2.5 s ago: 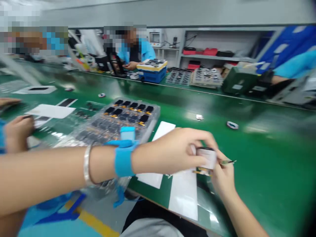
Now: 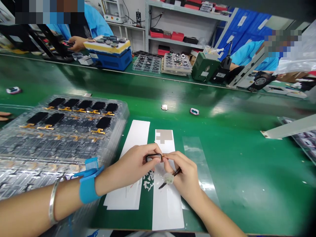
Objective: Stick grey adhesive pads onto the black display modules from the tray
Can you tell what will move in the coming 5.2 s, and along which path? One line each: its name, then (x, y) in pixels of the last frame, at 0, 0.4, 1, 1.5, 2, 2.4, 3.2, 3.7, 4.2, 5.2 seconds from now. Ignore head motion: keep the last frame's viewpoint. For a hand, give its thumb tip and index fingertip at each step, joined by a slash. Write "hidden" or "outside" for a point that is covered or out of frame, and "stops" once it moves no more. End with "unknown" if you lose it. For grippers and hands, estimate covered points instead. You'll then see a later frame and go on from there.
black display module with orange ribbon: (154, 158) (153, 156) (157, 159) (158, 160) (159, 161) (161, 168) hidden hidden (160, 143) (163, 157)
black tweezers with taped grip: (171, 177) (182, 163) (188, 156) (187, 164) (186, 168) (195, 142) (183, 135) (182, 136) (183, 135) (203, 154)
white backing sheet with grey pads: (167, 181) (167, 181) (167, 181) (167, 181) (167, 181) (167, 181) (167, 181) (174, 177) (178, 178) (173, 174)
grey adhesive pad: hidden hidden hidden hidden hidden hidden hidden (164, 143) (164, 145) (168, 151)
left hand: (161, 159)/(162, 164) (163, 158)/(164, 161) (164, 159)/(159, 161) (163, 156)/(161, 163) (165, 163)/(162, 164) (161, 168)/(159, 173) (155, 160)/(162, 165) (157, 154)/(163, 160) (162, 143)/(159, 148) (162, 147)/(165, 155)
right hand: (166, 159)/(161, 159) (169, 158)/(166, 161) (166, 156)/(165, 165) (163, 159)/(166, 169) (164, 160)/(167, 171) (188, 139)/(179, 148) (173, 134)/(177, 135) (173, 135)/(176, 136) (173, 136)/(177, 136) (190, 150)/(193, 150)

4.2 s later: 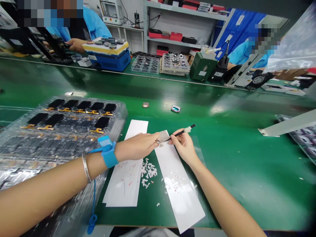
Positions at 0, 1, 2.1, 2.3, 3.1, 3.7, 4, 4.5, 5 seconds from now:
black display module with orange ribbon: (157, 142) (159, 155) (160, 156) (160, 156) (159, 156) (160, 156) hidden hidden hidden
black tweezers with taped grip: (180, 133) (198, 150) (198, 159) (198, 160) (198, 160) (246, 161) (220, 176) (221, 188) (221, 187)
white backing sheet with grey pads: (176, 176) (169, 171) (169, 171) (169, 171) (169, 171) (169, 171) (170, 168) (165, 165) (165, 167)
grey adhesive pad: (162, 144) (164, 149) (163, 154) (163, 154) (162, 155) (162, 153) hidden hidden hidden
left hand: (159, 141)/(156, 147) (159, 144)/(161, 153) (159, 147)/(162, 157) (159, 148)/(162, 157) (161, 148)/(161, 158) (167, 156)/(164, 159) (164, 200)/(170, 212) (170, 207)/(178, 217) (174, 198)/(182, 205)
right hand: (170, 134)/(174, 135) (185, 147)/(188, 147) (184, 155)/(187, 155) (183, 154)/(186, 154) (182, 155)/(185, 155) (215, 154)/(224, 154) (205, 175)/(209, 176) (204, 186)/(206, 185) (203, 184)/(205, 184)

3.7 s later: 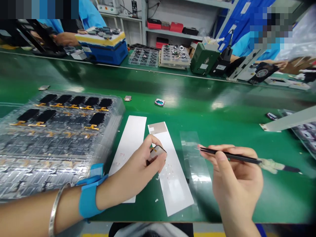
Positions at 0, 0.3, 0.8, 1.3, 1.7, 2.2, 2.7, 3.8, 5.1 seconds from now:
black display module with orange ribbon: (157, 154) hidden hidden hidden hidden (184, 176) (173, 167) (175, 161) (173, 158)
black tweezers with taped grip: (249, 160) (220, 174) (221, 185) (220, 184) (226, 188) (253, 205) (234, 210) (224, 201) (217, 184)
white backing sheet with grey pads: (169, 167) (169, 165) (162, 162) (162, 166) stops
small black tape strip: hidden hidden (186, 181) (186, 181) (190, 181) (194, 180) (179, 169) hidden hidden
left hand: (166, 154)/(162, 156) (162, 199)/(169, 211) (169, 204)/(176, 214) (172, 196)/(181, 202) (172, 193)/(184, 199) (183, 180)/(180, 192) (178, 168)/(187, 168) (176, 167)/(181, 142) (174, 164)/(178, 141)
right hand: (216, 152)/(226, 152) (205, 173)/(209, 173) (203, 183)/(205, 182) (202, 181)/(204, 181) (206, 183)/(211, 183) (224, 188)/(237, 194) (202, 185)/(221, 195) (195, 177)/(208, 185) (195, 170)/(203, 174)

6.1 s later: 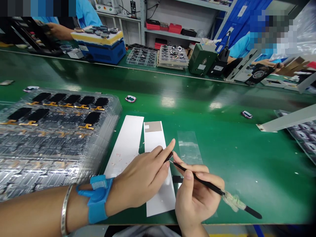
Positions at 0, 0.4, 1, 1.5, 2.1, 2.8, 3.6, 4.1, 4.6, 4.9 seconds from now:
black display module with orange ribbon: (169, 157) (169, 157) (169, 158) (169, 158) (164, 115) (168, 100) stops
black display module with orange ribbon: (92, 118) (92, 118) (92, 118) (92, 118) (92, 118) (93, 111) (148, 152) (149, 155) (146, 148) (149, 156)
black tweezers with taped grip: (215, 188) (214, 189) (213, 191) (214, 188) (179, 111) (187, 121) (169, 178) (161, 177) (173, 152) (180, 150)
left hand: (168, 162)/(176, 141) (168, 163)/(175, 142) (167, 163)/(177, 142) (167, 163)/(177, 144) (134, 120)/(133, 117) (92, 113)/(101, 108) (155, 151)/(154, 159) (154, 157)/(153, 162) (151, 145)/(151, 151) (155, 153)/(154, 158)
right hand: (189, 171)/(198, 176) (187, 172)/(195, 176) (186, 172)/(195, 179) (188, 171)/(196, 176) (167, 111)/(172, 120) (178, 119)/(180, 125) (161, 157)/(158, 157) (160, 158)/(155, 158) (161, 153)/(159, 156) (160, 151)/(160, 157)

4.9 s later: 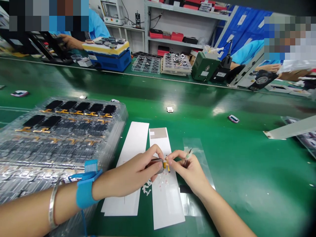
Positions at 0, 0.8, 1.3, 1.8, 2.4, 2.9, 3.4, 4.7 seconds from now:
black display module with orange ribbon: (157, 165) (159, 164) (159, 163) (159, 163) (159, 163) hidden hidden (167, 153)
black tweezers with taped grip: (187, 159) (187, 158) (187, 170) (188, 170) (182, 161) (184, 127) (184, 129) (211, 163)
grey adhesive pad: hidden hidden hidden hidden hidden hidden (165, 136) (170, 152)
left hand: (163, 162)/(162, 167) (164, 162)/(160, 166) (164, 161)/(162, 168) (165, 162)/(161, 168) (163, 165)/(160, 167) (157, 146)/(167, 146) (158, 146)/(167, 148) (165, 145)/(170, 155)
right hand: (167, 160)/(167, 165) (166, 160)/(165, 168) (165, 162)/(166, 170) (165, 162)/(164, 169) (171, 156)/(169, 164) (172, 127)/(176, 128) (173, 129)/(177, 130) (192, 155)/(195, 157)

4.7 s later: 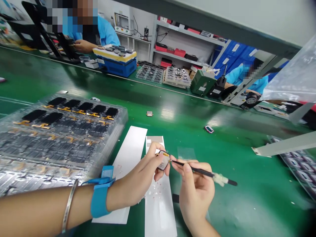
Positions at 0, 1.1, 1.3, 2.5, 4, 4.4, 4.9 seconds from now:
black display module with orange ribbon: (163, 160) (165, 161) (165, 162) (167, 169) (176, 200) (166, 178) (167, 174)
black tweezers with taped grip: (203, 172) (205, 173) (206, 175) (259, 188) (241, 217) (226, 214) (218, 210)
small black tape strip: hidden hidden hidden hidden (192, 200) (175, 183) hidden
left hand: (163, 152)/(167, 162) (165, 153)/(166, 165) (168, 155)/(167, 164) (172, 169)/(169, 174) (176, 199)/(173, 213) (170, 180)/(179, 174) (169, 181)/(176, 159)
right hand: (187, 164)/(190, 166) (188, 165)/(192, 166) (189, 166)/(193, 168) (223, 174)/(230, 175) (217, 207)/(223, 208) (196, 194)/(204, 199) (188, 189)/(196, 194)

